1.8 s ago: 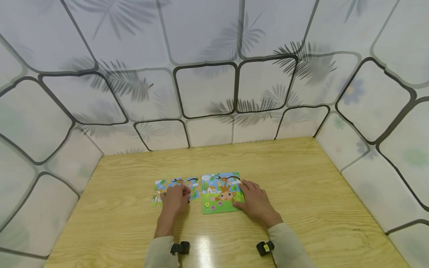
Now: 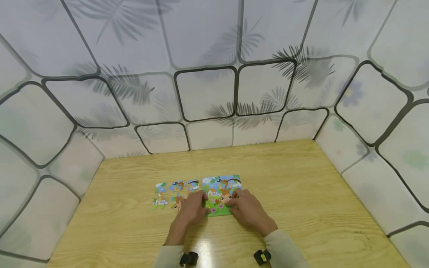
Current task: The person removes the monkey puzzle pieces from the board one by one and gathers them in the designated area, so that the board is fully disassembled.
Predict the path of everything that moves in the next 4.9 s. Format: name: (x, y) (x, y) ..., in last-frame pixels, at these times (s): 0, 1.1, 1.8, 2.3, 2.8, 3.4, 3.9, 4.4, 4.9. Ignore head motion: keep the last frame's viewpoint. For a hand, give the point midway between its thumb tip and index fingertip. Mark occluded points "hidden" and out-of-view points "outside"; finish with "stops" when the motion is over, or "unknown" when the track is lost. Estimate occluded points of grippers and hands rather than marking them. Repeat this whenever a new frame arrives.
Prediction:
green puzzle piece with yellow and pink flowers: (212, 209) (188, 208) (169, 214) (159, 219) (156, 221) stops
left hand: (210, 205) (185, 203) (165, 209) (155, 214) (153, 216) (179, 207) (203, 207) (216, 206) (220, 205)

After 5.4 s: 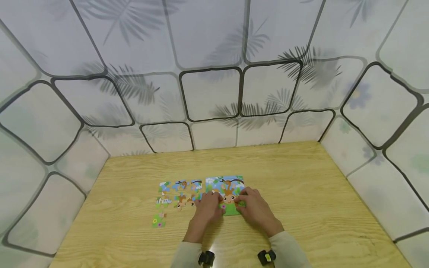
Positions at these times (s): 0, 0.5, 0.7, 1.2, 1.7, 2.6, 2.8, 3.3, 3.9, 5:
green puzzle piece with monkey's head edge: (229, 208) (228, 208) (226, 207) (212, 210) (197, 214) (182, 220) (182, 220) (180, 220) stops
left hand: (223, 206) (223, 203) (221, 203) (207, 205) (193, 210) (177, 216) (177, 216) (186, 209) (209, 208) (235, 204)

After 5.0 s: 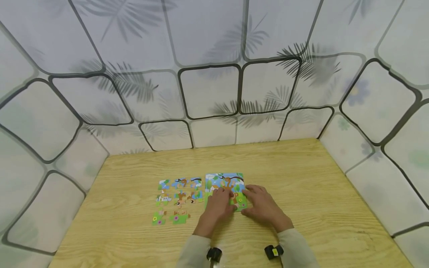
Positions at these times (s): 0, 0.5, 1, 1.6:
green corner puzzle piece with yellow flower: (240, 203) (239, 200) (232, 201) (207, 206)
left hand: (235, 201) (235, 199) (228, 195) (204, 200)

